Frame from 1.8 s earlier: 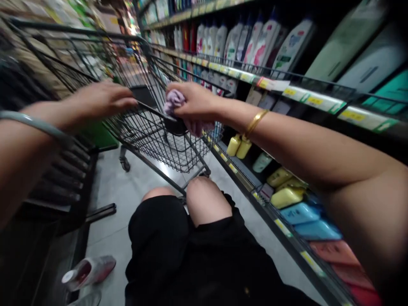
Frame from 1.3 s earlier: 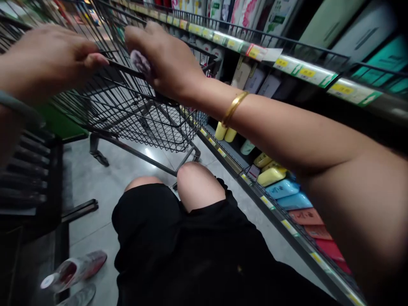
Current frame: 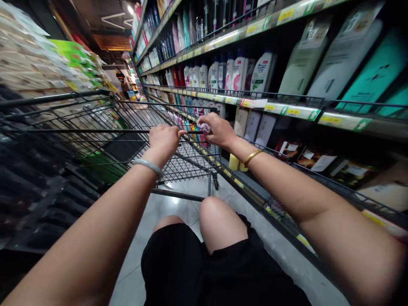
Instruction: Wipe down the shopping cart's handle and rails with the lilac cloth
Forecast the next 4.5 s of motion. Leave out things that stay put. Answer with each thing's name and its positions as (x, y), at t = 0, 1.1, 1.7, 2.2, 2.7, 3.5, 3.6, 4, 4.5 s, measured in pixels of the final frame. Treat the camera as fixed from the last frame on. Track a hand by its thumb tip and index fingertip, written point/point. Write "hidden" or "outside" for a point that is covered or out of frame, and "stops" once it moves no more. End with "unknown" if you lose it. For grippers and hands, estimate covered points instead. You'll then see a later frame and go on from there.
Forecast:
black wire shopping cart: (143, 144) (131, 160) (126, 162) (122, 168) (128, 163) (125, 165) (124, 164) (124, 166) (123, 169)
lilac cloth: (205, 128) (180, 119) (175, 124) (166, 129) (172, 130) (183, 133) (179, 131) (181, 140) (142, 140)
left hand: (186, 129)/(176, 136) (156, 140)/(143, 145) (155, 141)/(149, 146) (158, 142)/(155, 144) (131, 147)/(115, 157) (132, 148)/(110, 164) (133, 149)/(111, 166) (136, 147)/(114, 168) (141, 147)/(122, 163)
right hand: (204, 132)/(198, 125) (180, 130)/(177, 123) (171, 129)/(170, 125) (159, 134)/(157, 129) unknown

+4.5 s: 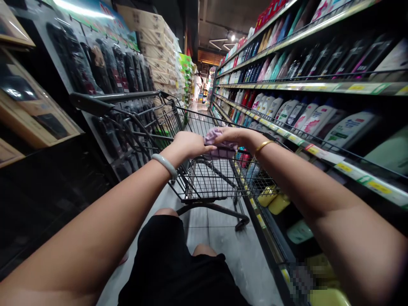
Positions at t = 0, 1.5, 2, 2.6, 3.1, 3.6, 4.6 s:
lilac cloth: (217, 142) (228, 156) (227, 161) (208, 138) (212, 153) (210, 157) (209, 169)
left hand: (218, 148)/(198, 151) (221, 150)/(201, 150) (222, 151)/(202, 152) (210, 142)/(203, 146) (193, 141)/(187, 147) (191, 143)/(187, 150) (193, 146)/(190, 151)
right hand: (217, 145)/(214, 140) (221, 156)/(221, 153) (217, 160)/(221, 160) (209, 146)/(208, 146) (211, 160)/(204, 151) (203, 161)/(201, 152) (202, 170)/(205, 162)

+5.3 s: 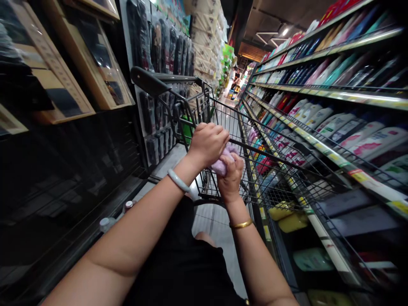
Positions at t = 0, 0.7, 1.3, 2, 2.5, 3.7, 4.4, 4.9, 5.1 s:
black wire shopping cart: (220, 153) (221, 154) (220, 154) (223, 154) (223, 154) (228, 154) (229, 151) (226, 148) (225, 146)
lilac cloth: (223, 161) (215, 171) (212, 172) (228, 168) (237, 168) (247, 171) (260, 167) (254, 168) (257, 168)
left hand: (230, 138)/(225, 141) (217, 135)/(217, 135) (217, 135)/(216, 136) (218, 136)/(218, 136) (217, 136)/(218, 136) (221, 142)/(223, 131) (266, 155)/(263, 147) (257, 149)/(251, 144) (254, 148)/(249, 142)
right hand: (221, 169)/(219, 161) (216, 175)/(209, 166) (215, 178)/(208, 169) (232, 174)/(227, 167) (239, 173)/(237, 166) (244, 172)/(248, 167) (258, 170)/(259, 163) (255, 173)/(254, 164) (257, 174)/(258, 165)

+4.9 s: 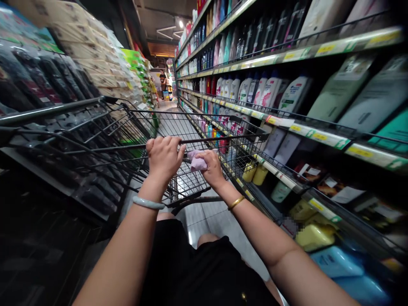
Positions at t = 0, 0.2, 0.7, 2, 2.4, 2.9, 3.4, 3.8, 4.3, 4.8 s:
black wire shopping cart: (159, 160) (157, 158) (159, 157) (187, 148) (188, 154) (187, 151) (187, 150) (190, 150) (189, 151) (186, 151)
lilac cloth: (198, 161) (201, 159) (203, 148) (214, 157) (221, 158) (233, 156) (238, 156) (248, 152) (255, 151) (257, 161)
left hand: (185, 145)/(181, 142) (183, 145)/(180, 142) (182, 144)/(178, 141) (192, 141)/(181, 141) (227, 136)/(216, 136) (230, 136)/(213, 141) stops
right hand: (202, 164)/(195, 157) (204, 164)/(199, 157) (208, 155)/(202, 147) (214, 160)/(212, 155) (219, 159)/(222, 154) (231, 156)/(236, 151) (237, 156)/(241, 152) (246, 154)/(253, 149) (251, 154)/(258, 146) (256, 159)/(263, 155)

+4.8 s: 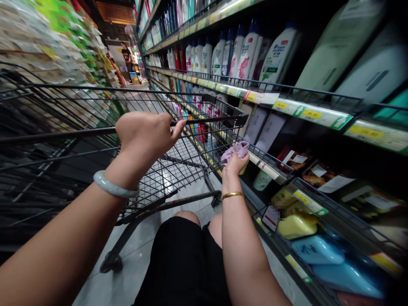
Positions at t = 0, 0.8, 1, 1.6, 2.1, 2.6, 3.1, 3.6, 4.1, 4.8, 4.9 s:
black wire shopping cart: (118, 153) (114, 156) (112, 155) (113, 154) (108, 155) (102, 158) (102, 159) (107, 157) (106, 156) (116, 153) (116, 153)
lilac cloth: (235, 153) (204, 150) (205, 152) (172, 166) (176, 164) (164, 178) (190, 155) (173, 162) (170, 168) (183, 158) (174, 159)
left hand: (185, 121)/(168, 131) (186, 119)/(169, 129) (185, 118)/(169, 129) (184, 116)/(170, 128) (185, 115)/(172, 127) (182, 114)/(173, 125) (182, 114)/(175, 124) (183, 114)/(175, 125) (183, 114)/(175, 126) (179, 173)/(186, 149) (174, 171)/(178, 148)
right hand: (233, 151)/(242, 145) (202, 153)/(206, 145) (201, 155)/(206, 148) (174, 169)/(170, 161) (178, 168)/(176, 161) (167, 176)/(161, 168) (184, 160)/(184, 154) (175, 167)/(171, 158) (171, 168)/(167, 158) unknown

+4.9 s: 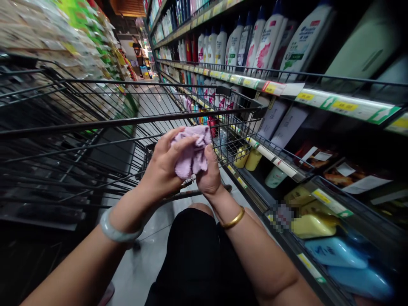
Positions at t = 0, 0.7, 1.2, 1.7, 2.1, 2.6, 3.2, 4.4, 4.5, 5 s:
black wire shopping cart: (140, 144) (137, 144) (134, 146) (131, 146) (137, 143) (140, 144) (137, 143) (134, 145) (132, 143) (136, 143)
lilac cloth: (193, 151) (165, 160) (143, 172) (142, 180) (156, 184) (145, 183) (156, 192) (169, 195) (163, 185) (176, 179)
left hand: (193, 164)/(198, 141) (165, 169)/(164, 157) (144, 180)/(141, 171) (144, 184)/(140, 171) (159, 189)/(159, 179) (147, 190)/(147, 178) (155, 195)/(156, 187) (167, 196)/(169, 189) (161, 189)/(160, 180) (173, 184)/(174, 173)
right hand: (206, 147)/(188, 139) (190, 156)/(184, 147) (193, 155)/(190, 152) (190, 159)/(189, 154) (190, 159)/(189, 153) (196, 160)/(192, 153) stops

